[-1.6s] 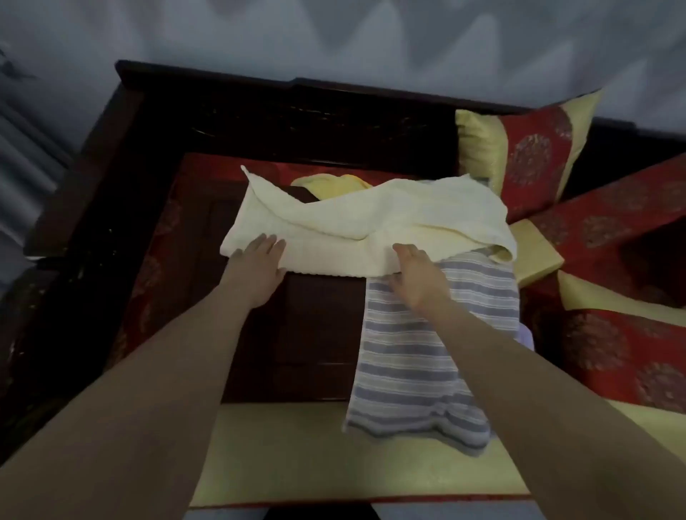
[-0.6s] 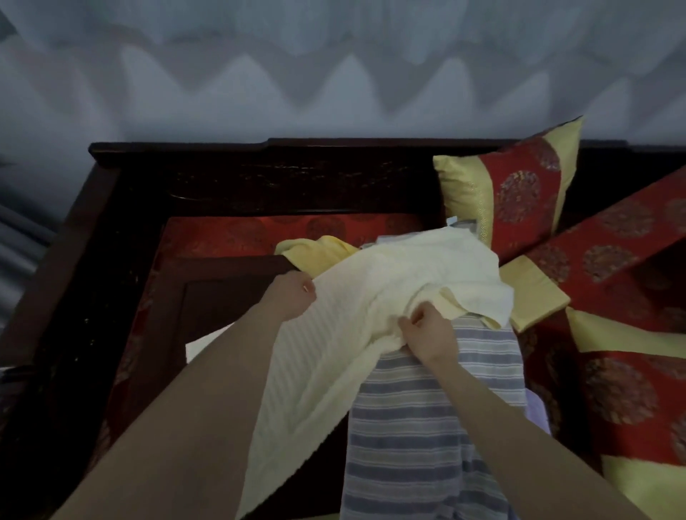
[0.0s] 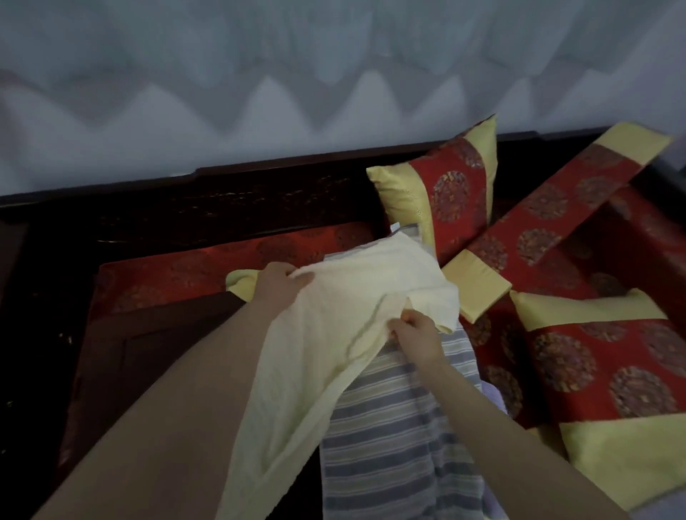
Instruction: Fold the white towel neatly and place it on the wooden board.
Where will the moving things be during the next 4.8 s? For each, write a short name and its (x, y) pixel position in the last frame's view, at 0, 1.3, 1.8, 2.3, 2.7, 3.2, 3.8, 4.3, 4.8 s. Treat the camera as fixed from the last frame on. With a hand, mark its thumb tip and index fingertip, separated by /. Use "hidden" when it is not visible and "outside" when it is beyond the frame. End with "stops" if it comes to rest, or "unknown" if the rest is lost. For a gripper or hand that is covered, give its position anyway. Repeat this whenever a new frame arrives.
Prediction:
white towel: (327, 338) (215, 452) (221, 454) (184, 442) (208, 421) (139, 333) (161, 387) (216, 446) (200, 438)
left hand: (311, 270)/(299, 285) (132, 434)/(126, 427) (159, 392)/(161, 428) (77, 407)/(94, 397) (102, 380)/(102, 363) (0, 285)/outside outside/(20, 515) (103, 443)/(101, 451) (97, 440)/(69, 427)
right hand: (392, 322)/(400, 332) (296, 379)/(291, 357) (291, 366)/(294, 359) (233, 333)/(227, 332) (247, 314)/(247, 311) (237, 214)/(231, 213) (289, 395)/(275, 391) (286, 367)/(291, 366) (256, 374)/(276, 331)

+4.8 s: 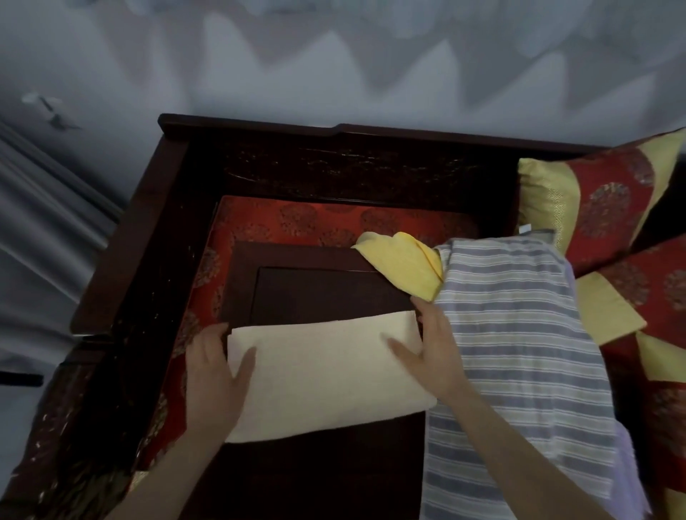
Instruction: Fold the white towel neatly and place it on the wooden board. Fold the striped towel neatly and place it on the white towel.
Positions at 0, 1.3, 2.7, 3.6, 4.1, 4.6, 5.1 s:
white towel: (327, 375) (296, 322) stops
striped towel: (514, 365) (526, 360) (428, 367) (418, 356) (408, 346) (413, 345) (497, 289)
left hand: (250, 347)/(227, 329) (476, 310)/(469, 313) (337, 425)/(320, 422) (349, 278)/(350, 279) (354, 248)/(350, 252) (365, 240)/(363, 241) (430, 189)/(401, 196)
right hand: (389, 334)/(410, 299) (569, 330)/(588, 348) (518, 471)/(527, 474) (490, 300)/(497, 301) (491, 271)/(492, 271) (490, 279)/(496, 276) (607, 208)/(601, 214)

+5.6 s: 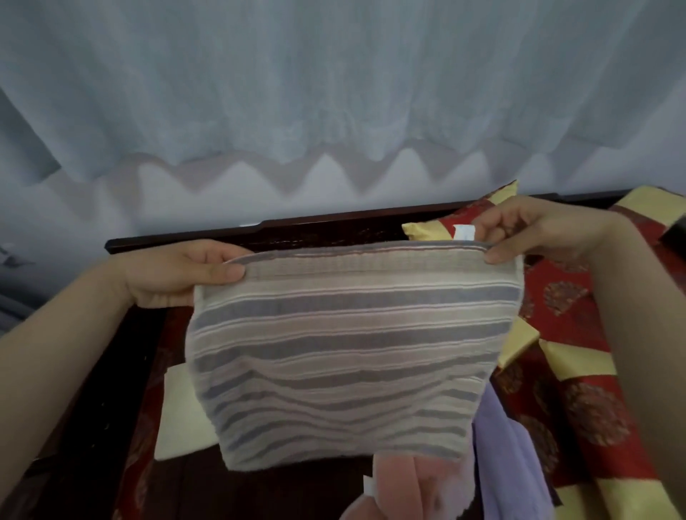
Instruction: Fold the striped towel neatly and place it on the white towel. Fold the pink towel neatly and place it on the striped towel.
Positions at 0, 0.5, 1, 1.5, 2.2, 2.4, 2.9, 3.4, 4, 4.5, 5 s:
striped towel: (352, 348) (345, 406) (345, 421) (345, 424) (325, 406) (266, 387) (237, 391) (251, 385) stops
salmon pink towel with white trim: (407, 485) (407, 485) (407, 485) (407, 485) (407, 485) (407, 485) (407, 485) (397, 377) (409, 365) (408, 378) (430, 372)
left hand: (241, 284)/(274, 280) (269, 361)/(276, 356) (266, 471)/(272, 465) (276, 459)/(272, 465) (252, 403)/(255, 395) (195, 397)/(196, 393) (166, 396)/(140, 394) (374, 345)/(377, 349) (386, 352)/(386, 350) (414, 365)/(398, 364) (401, 355)/(396, 357)
right hand: (488, 262)/(478, 262) (417, 350)/(414, 349) (443, 460)/(434, 451) (416, 441)/(418, 431) (395, 384)/(397, 380) (343, 356)/(349, 356) (324, 353)/(332, 347) (430, 332)/(434, 333) (424, 351)/(435, 351) (418, 342)/(418, 342) (436, 342)/(442, 341)

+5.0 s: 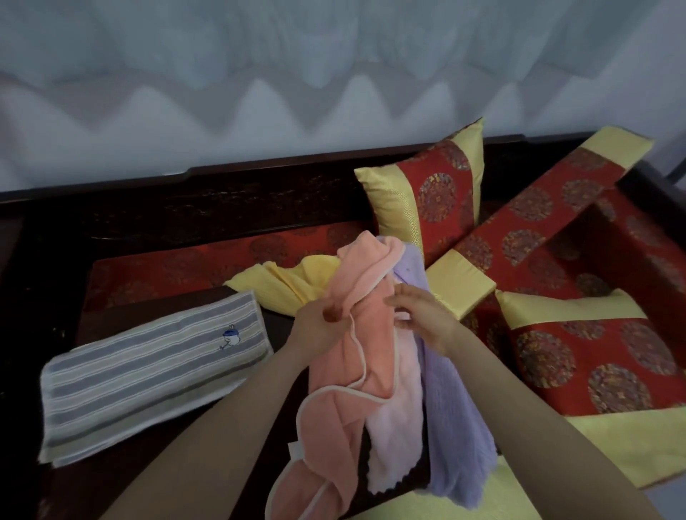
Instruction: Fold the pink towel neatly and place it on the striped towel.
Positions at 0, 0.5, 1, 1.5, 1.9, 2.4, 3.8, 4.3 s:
salmon pink towel with white trim: (352, 359) (328, 294) (351, 213) (380, 316) (347, 386) (348, 355) (360, 349) (361, 339)
left hand: (346, 319)/(340, 323) (266, 271)/(244, 260) (196, 134)/(205, 136) (229, 278)/(247, 271) (252, 457)/(253, 452) (284, 289)/(283, 275) (303, 274)/(300, 278) (316, 282)/(323, 286)
right hand: (384, 304)/(390, 302) (421, 197)/(428, 194) (537, 42)/(529, 61) (488, 241)/(503, 233) (452, 469)/(455, 469) (399, 275)/(398, 266) (416, 294)/(423, 296) (414, 305)/(415, 295)

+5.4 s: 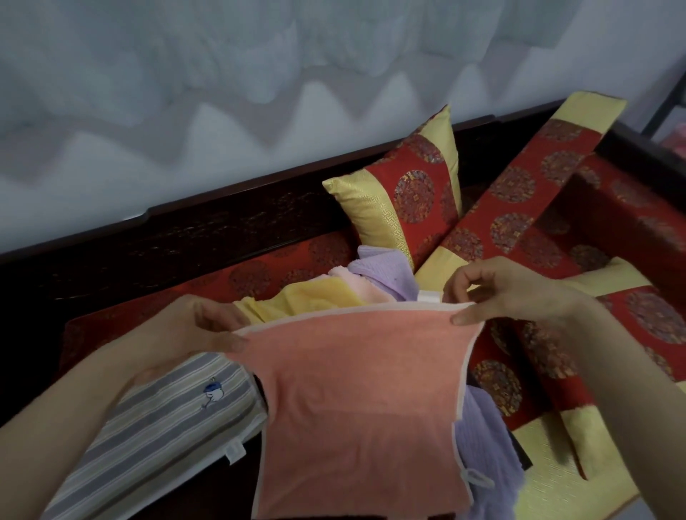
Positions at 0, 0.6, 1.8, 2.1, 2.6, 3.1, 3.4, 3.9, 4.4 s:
salmon pink towel with white trim: (362, 407) (392, 432) (370, 390) (372, 387) (356, 375) (357, 378) (346, 374) (44, 515) (64, 480)
left hand: (243, 360)/(243, 348) (227, 353)/(216, 348) (284, 342)/(290, 341) (303, 355)/(300, 359) (280, 356)/(277, 350) (293, 347)/(282, 337) (282, 342)/(278, 341) (30, 441)/(24, 431) (5, 466)/(4, 469)
right hand: (454, 327)/(465, 311) (487, 287)/(474, 291) (439, 339)/(433, 344) (416, 328)/(414, 324) (436, 328)/(440, 326) (410, 333)/(418, 325) (431, 329)/(439, 323) (296, 329)/(306, 319) (197, 357)/(218, 344)

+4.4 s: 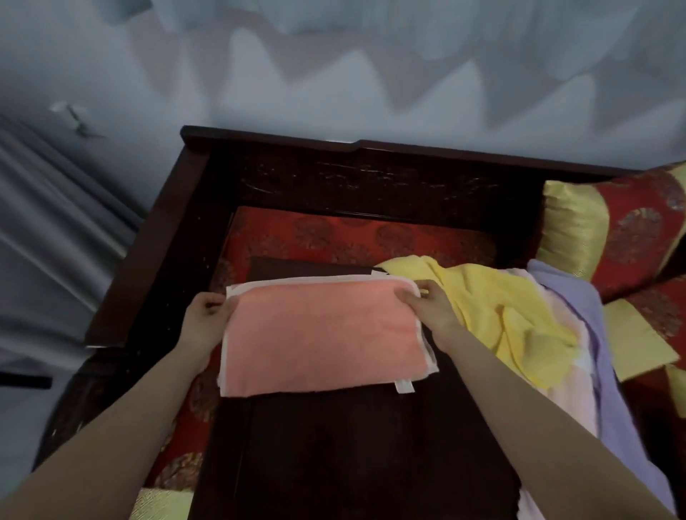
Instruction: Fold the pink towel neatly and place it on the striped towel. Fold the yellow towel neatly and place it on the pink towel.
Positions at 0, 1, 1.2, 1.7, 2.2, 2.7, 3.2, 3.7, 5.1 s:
salmon pink towel with white trim: (322, 336) (358, 348) stops
yellow towel: (498, 311) (479, 310) (494, 323) (528, 370) (571, 370) outside outside (650, 386) (594, 386)
left hand: (236, 299)/(228, 300) (475, 312)/(464, 313) (496, 313)/(477, 322) (528, 338)/(515, 318) (595, 324)/(517, 283) outside (622, 67)/(651, 66) (526, 383)/(489, 349) (604, 337)/(599, 324)
right hand: (395, 289)/(407, 288) (518, 336)/(530, 328) (523, 381)/(531, 373) (558, 308)/(540, 348) (620, 266)/(585, 277) outside outside outside outside

